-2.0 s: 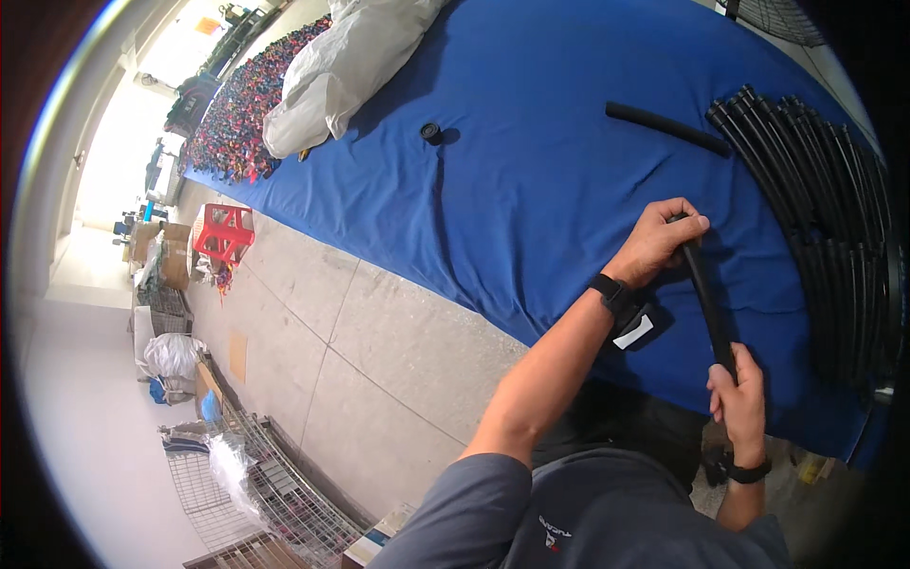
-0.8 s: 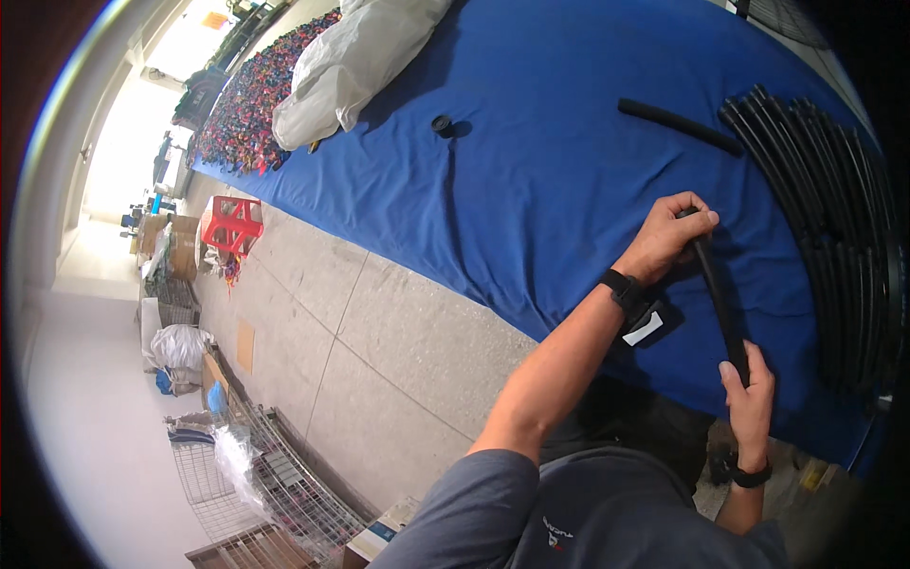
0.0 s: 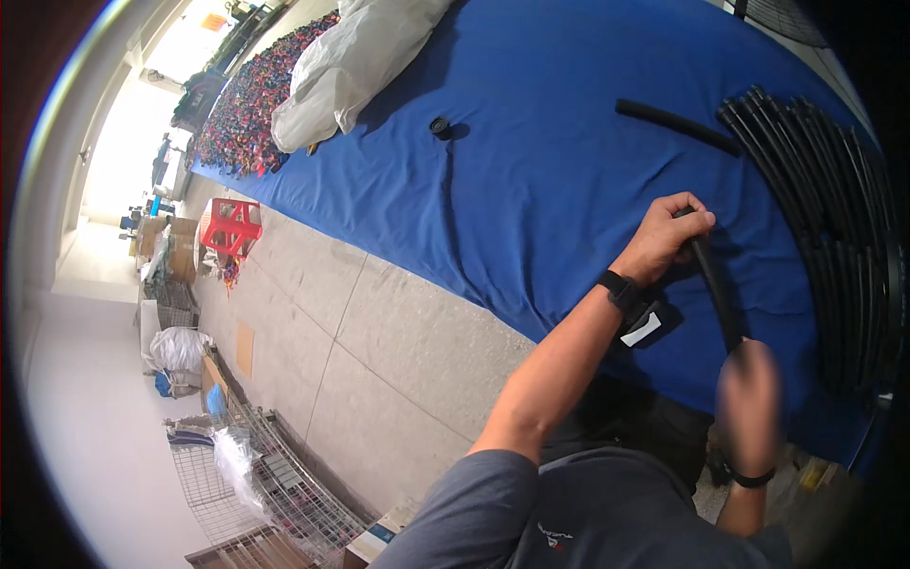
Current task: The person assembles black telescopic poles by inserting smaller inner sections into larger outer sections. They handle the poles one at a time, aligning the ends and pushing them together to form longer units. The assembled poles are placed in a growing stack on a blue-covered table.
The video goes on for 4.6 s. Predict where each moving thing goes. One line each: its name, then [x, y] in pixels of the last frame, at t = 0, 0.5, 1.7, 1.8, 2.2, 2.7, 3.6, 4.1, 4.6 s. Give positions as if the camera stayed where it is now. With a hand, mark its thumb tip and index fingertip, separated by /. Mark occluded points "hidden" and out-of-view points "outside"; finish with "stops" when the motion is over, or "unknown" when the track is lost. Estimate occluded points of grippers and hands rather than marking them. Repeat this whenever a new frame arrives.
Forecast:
black tube with end cap: [721, 299] [720, 306] [735, 284] [754, 247] [751, 175] [741, 169] [756, 176] stops
black tube: [680, 124] [680, 124] [680, 124] [680, 124] [678, 136] [654, 175] [732, 284] [745, 277] [747, 306]
black round end cap: [441, 128] [441, 128] [441, 128] [441, 128] [441, 128] [441, 128] [441, 128] [495, 123] [716, 293]
left hand: [711, 215]/[704, 222] [711, 218]/[705, 226] [715, 190]/[713, 203] [712, 157]/[706, 155] [674, 123]/[660, 119] [660, 147]/[651, 151] [544, 117]/[534, 87] [480, 116]/[487, 110] [725, 265]/[741, 248]
right hand: [740, 357]/[733, 340] [741, 357]/[715, 356] [743, 325]/[758, 312] [763, 303]/[776, 292] [764, 222]/[775, 218] [761, 205]/[770, 197] [741, 305]/[730, 311] [737, 306]/[730, 313] [737, 353]/[742, 338]

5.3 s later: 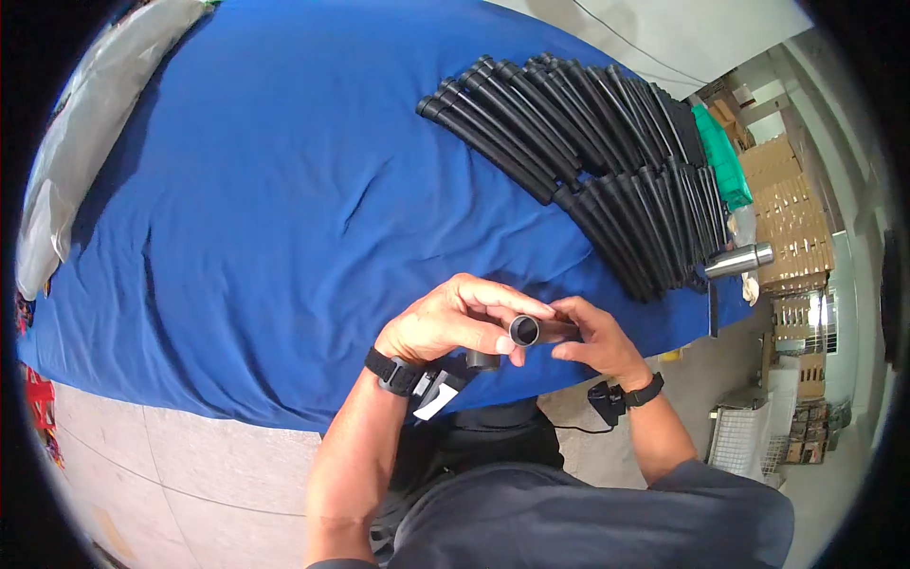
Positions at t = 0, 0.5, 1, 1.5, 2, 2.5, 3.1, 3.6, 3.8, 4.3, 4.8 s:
black tube: [552, 331] [548, 327] [544, 286] [540, 310] [554, 335] [553, 339] [554, 348] [542, 295] [528, 304] stops
black round end cap: [482, 358] [486, 350] [491, 333] [489, 355] [488, 360] [484, 368] [485, 371] [455, 252] stops
left hand: [511, 350]/[543, 311] [513, 327]/[542, 298] [523, 301]/[534, 258] [528, 344]/[551, 303] [529, 352]/[557, 312] [527, 366]/[559, 323] [522, 371]/[555, 334] [418, 217]/[446, 219] [416, 214]/[454, 228] [417, 214]/[459, 229] [428, 218]/[468, 224]
right hand: [551, 351]/[550, 321] [542, 359]/[543, 325] [582, 284]/[560, 280] [540, 325]/[557, 282] [571, 361]/[562, 335] [565, 359]/[554, 333] [564, 361]/[553, 341] [553, 319]/[531, 319] [538, 318]/[519, 325] stops

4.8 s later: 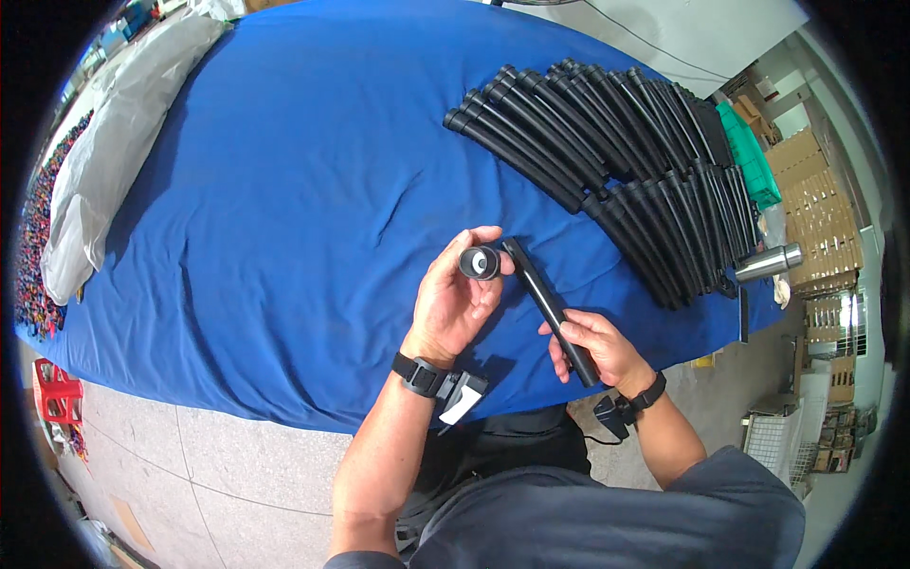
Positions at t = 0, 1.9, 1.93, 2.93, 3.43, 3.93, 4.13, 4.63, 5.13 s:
black tube: [552, 312] [494, 312] [489, 315] [433, 325] [485, 329] [503, 333] stops
black round end cap: [479, 263] [441, 255] [432, 257] [372, 263] [408, 253] [428, 253] stops
left hand: [455, 231]/[493, 235] [378, 218]/[436, 223] [373, 214]/[433, 216] [340, 213]/[364, 232] [429, 233]/[431, 244] [454, 235]/[450, 250] [460, 234]/[455, 250] [464, 228]/[459, 250] [456, 224]/[452, 249]
right hand: [564, 323]/[543, 332] [519, 359]/[517, 340] [521, 361]/[518, 338] [466, 379]/[466, 371] [518, 364]/[503, 363] [547, 357]/[507, 377] [532, 370]/[515, 359] [545, 356]/[521, 363] [544, 364]/[520, 372]

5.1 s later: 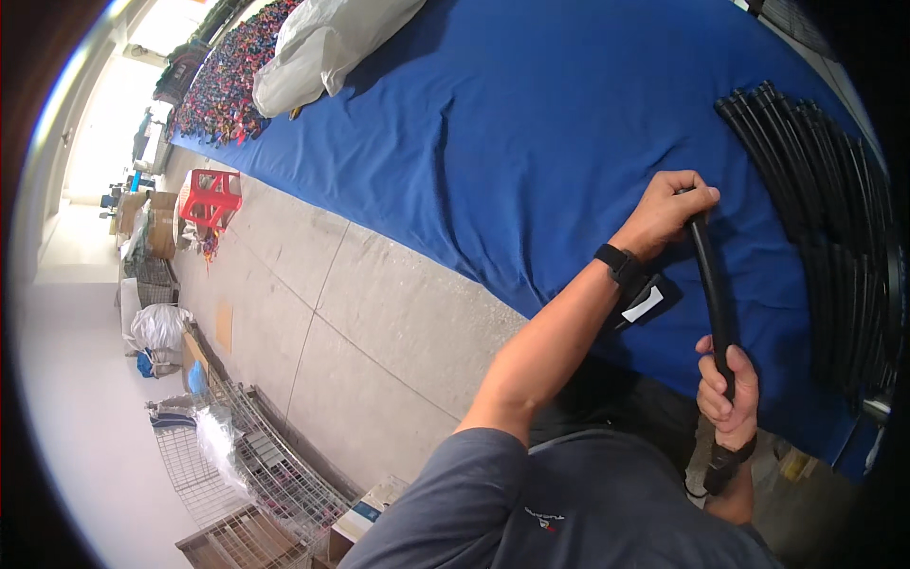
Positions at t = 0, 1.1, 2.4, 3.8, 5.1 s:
left hand: [715, 191]/[704, 209] [706, 188]/[701, 201] [711, 190]/[702, 209] [707, 183]/[699, 202] [701, 178]/[697, 194]

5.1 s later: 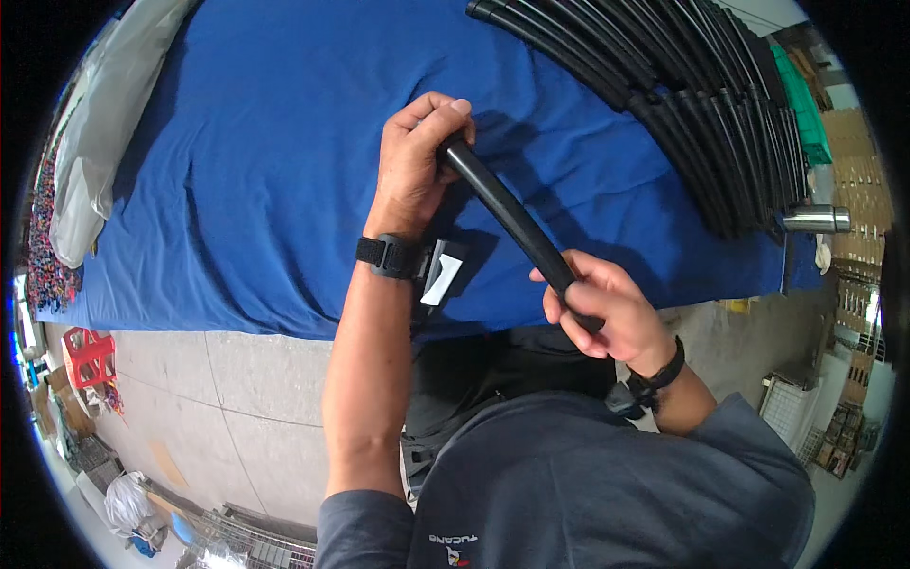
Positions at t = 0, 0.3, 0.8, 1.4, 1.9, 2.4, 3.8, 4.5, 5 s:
left hand: [461, 99]/[465, 119] [466, 102]/[468, 121] [466, 101]/[470, 120] [467, 103]/[471, 125] [467, 106]/[469, 125] [463, 108]/[469, 129] [472, 112]/[472, 140] [465, 112]/[468, 141] [461, 116]/[458, 142]
right hand: [564, 286]/[540, 279] [556, 287]/[545, 274] [580, 277]/[552, 280] [561, 285]/[540, 280] [583, 270]/[550, 275] [579, 276]/[539, 292] [577, 285]/[545, 287] [558, 291]/[540, 291] [553, 294]/[530, 291]

